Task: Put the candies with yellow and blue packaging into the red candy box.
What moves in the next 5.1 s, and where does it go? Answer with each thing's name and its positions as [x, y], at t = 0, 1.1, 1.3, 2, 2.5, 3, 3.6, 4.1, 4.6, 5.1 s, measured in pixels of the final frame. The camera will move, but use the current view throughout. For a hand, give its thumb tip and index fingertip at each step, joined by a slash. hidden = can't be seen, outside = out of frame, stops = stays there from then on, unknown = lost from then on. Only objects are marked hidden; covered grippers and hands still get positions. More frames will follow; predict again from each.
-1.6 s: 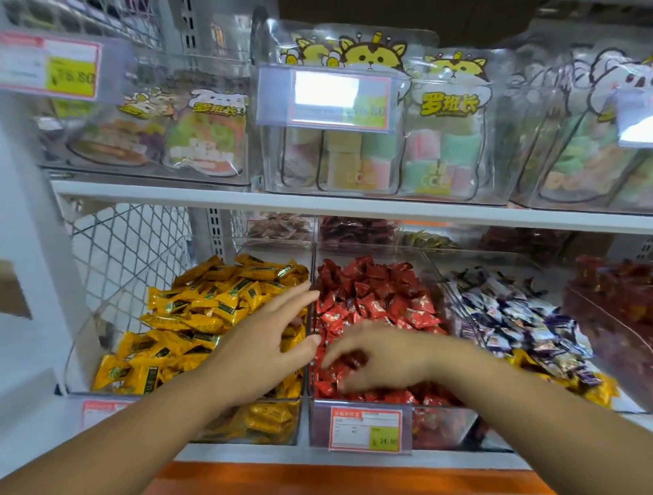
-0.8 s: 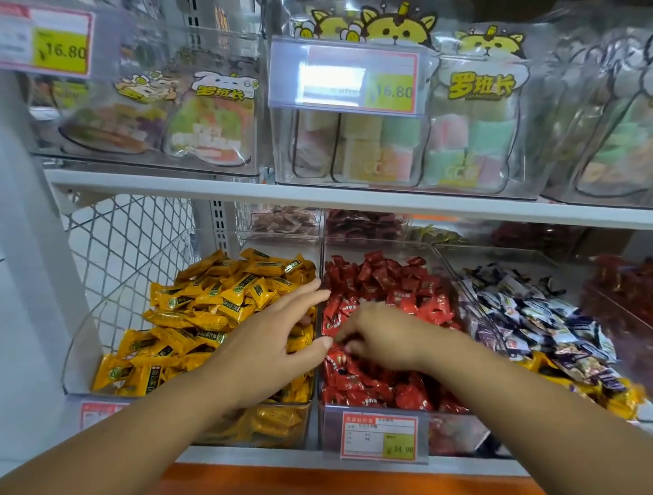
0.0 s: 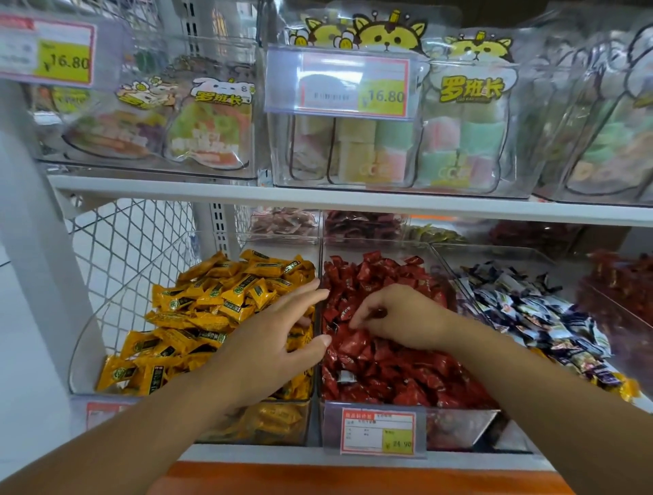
blue and white wrapped candy: [347, 378] hidden hidden [357, 325] [354, 349] [346, 328] [336, 330] [364, 305] hidden hidden
right hand: [360, 323]/[349, 325] [364, 347]/[358, 339] [354, 377]/[345, 351] [372, 312]/[372, 318] [355, 361]/[347, 345] [340, 334]/[322, 326] [326, 334]/[321, 319] [348, 317]/[349, 310] [432, 268]/[433, 249] [383, 369]/[375, 316]

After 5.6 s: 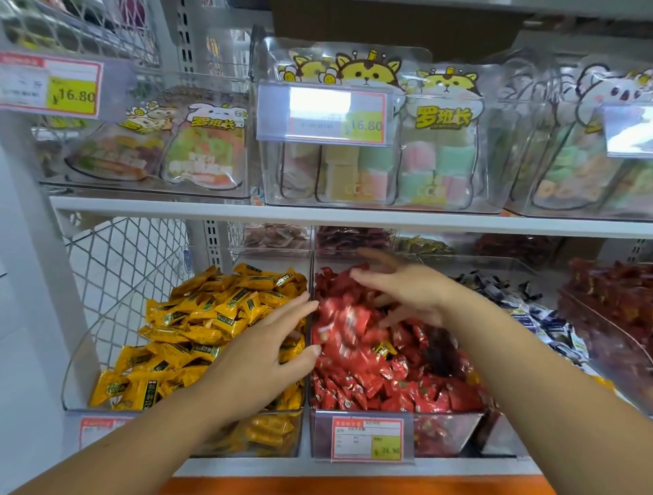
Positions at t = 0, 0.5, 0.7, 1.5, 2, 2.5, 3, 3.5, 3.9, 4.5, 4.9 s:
yellow wrapped candy: [385, 349] [385, 349] [385, 349] [385, 349] [385, 349] [340, 317] [355, 310] hidden hidden hidden hidden
yellow wrapped candy: hidden hidden [395, 317] [395, 317] [374, 320] [373, 311] [372, 302] hidden hidden hidden hidden
right hand: [348, 278]/[350, 260] [388, 372]/[383, 363] [389, 375]/[371, 350] [385, 368]/[386, 366] [371, 334]/[368, 320] [338, 324]/[340, 303] [358, 317]/[347, 307] [274, 256]/[271, 238] [320, 371]/[312, 341] [466, 273]/[460, 264] [370, 319]/[363, 303]

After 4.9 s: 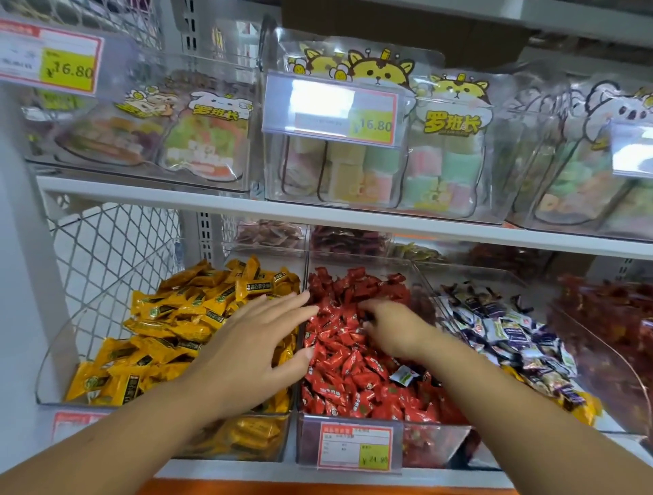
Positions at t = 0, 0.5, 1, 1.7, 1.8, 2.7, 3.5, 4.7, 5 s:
blue and white wrapped candy: [404, 376] [404, 376] [404, 376] [404, 376] [404, 376] [400, 333] hidden hidden hidden
yellow wrapped candy with black label: hidden hidden hidden hidden hidden hidden hidden [344, 320] [325, 304]
yellow wrapped candy: hidden hidden hidden hidden hidden hidden hidden [382, 343] [351, 328]
left hand: [315, 347]/[328, 298] [313, 348]/[327, 301] [314, 351]/[327, 301] [311, 350]/[324, 300] [310, 350]/[323, 300] [311, 351]/[324, 303] [313, 347]/[321, 299] [344, 339]/[333, 277] [330, 309]/[336, 289]
right hand: [362, 323]/[355, 307] [367, 308]/[372, 285] [348, 341]/[342, 318] [366, 310]/[352, 308] [340, 330]/[343, 332] [387, 346]/[388, 338] [374, 343]/[369, 320] [352, 322]/[352, 303] [333, 305]/[334, 297]

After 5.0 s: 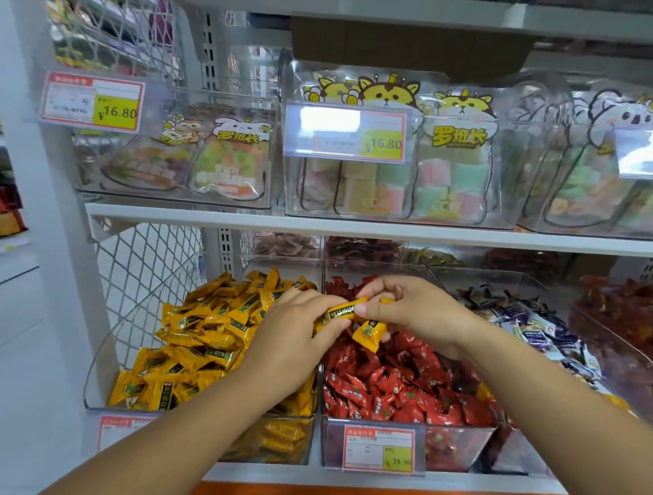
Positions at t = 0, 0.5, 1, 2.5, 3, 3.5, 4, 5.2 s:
yellow wrapped candy with black label: [344, 311] [245, 324] hidden hidden hidden hidden hidden hidden
blue and white wrapped candy: hidden hidden [356, 328] [371, 314] [430, 280] hidden hidden hidden
left hand: [349, 316]/[354, 296] [229, 294]/[227, 273] [331, 338]/[334, 292] [331, 340]/[336, 304] [335, 337]/[338, 298] [335, 336]/[339, 300] stops
right hand: [352, 312]/[352, 304] [290, 278]/[283, 267] [351, 337]/[346, 317] [369, 312]/[363, 306] [429, 280]/[414, 271] [410, 305]/[404, 301] [372, 335]/[381, 316] [385, 351]/[372, 340]

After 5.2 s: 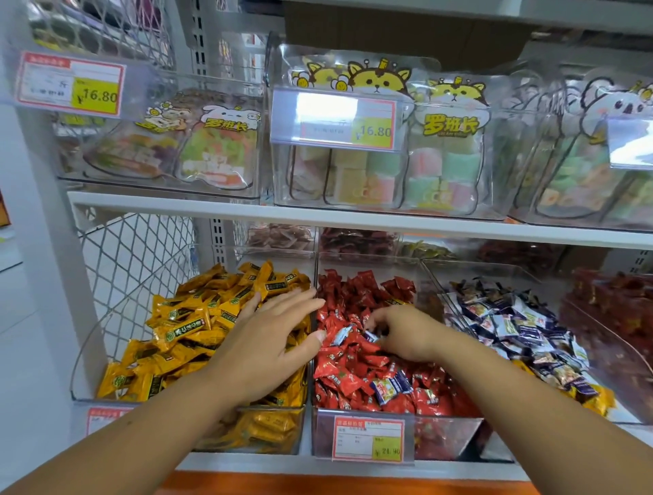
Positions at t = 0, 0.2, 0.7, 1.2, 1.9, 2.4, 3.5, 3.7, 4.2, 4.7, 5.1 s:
blue and white wrapped candy: [370, 335] [381, 304] [355, 317] hidden hidden hidden hidden hidden hidden hidden hidden
blue and white wrapped candy: hidden hidden hidden hidden hidden hidden hidden [370, 311] [401, 318] hidden hidden
right hand: [376, 342]/[364, 332] [377, 309]/[373, 300] [337, 325]/[336, 320] [473, 299]/[472, 269] [395, 345]/[380, 350] [408, 312]/[385, 308] [344, 327]/[349, 309] [364, 316]/[355, 306] [408, 304]/[398, 297] [489, 301]/[488, 295] [407, 361]/[385, 352]

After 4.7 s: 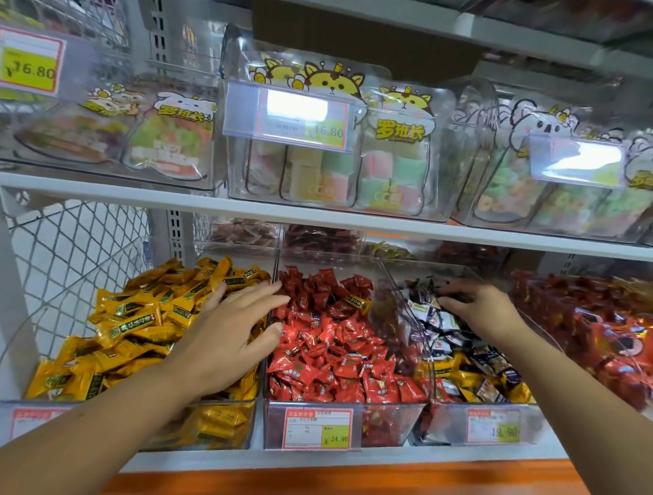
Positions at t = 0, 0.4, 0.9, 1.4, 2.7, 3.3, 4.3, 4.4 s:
blue and white wrapped candy: hidden hidden [354, 307] [309, 314] [327, 305] hidden hidden hidden
left hand: [280, 320]/[294, 291] [280, 321]/[295, 292] [279, 328]/[290, 293] [276, 328]/[287, 293] [274, 334]/[284, 295] [279, 326]/[288, 290] [273, 320]/[287, 294] [271, 319]/[287, 292]
right hand: [437, 298]/[437, 292] [360, 355]/[340, 347] [358, 308]/[356, 308] [313, 317]/[305, 313] [327, 317]/[310, 297] [417, 289]/[419, 269] [341, 306]/[346, 290] [342, 311]/[342, 302]

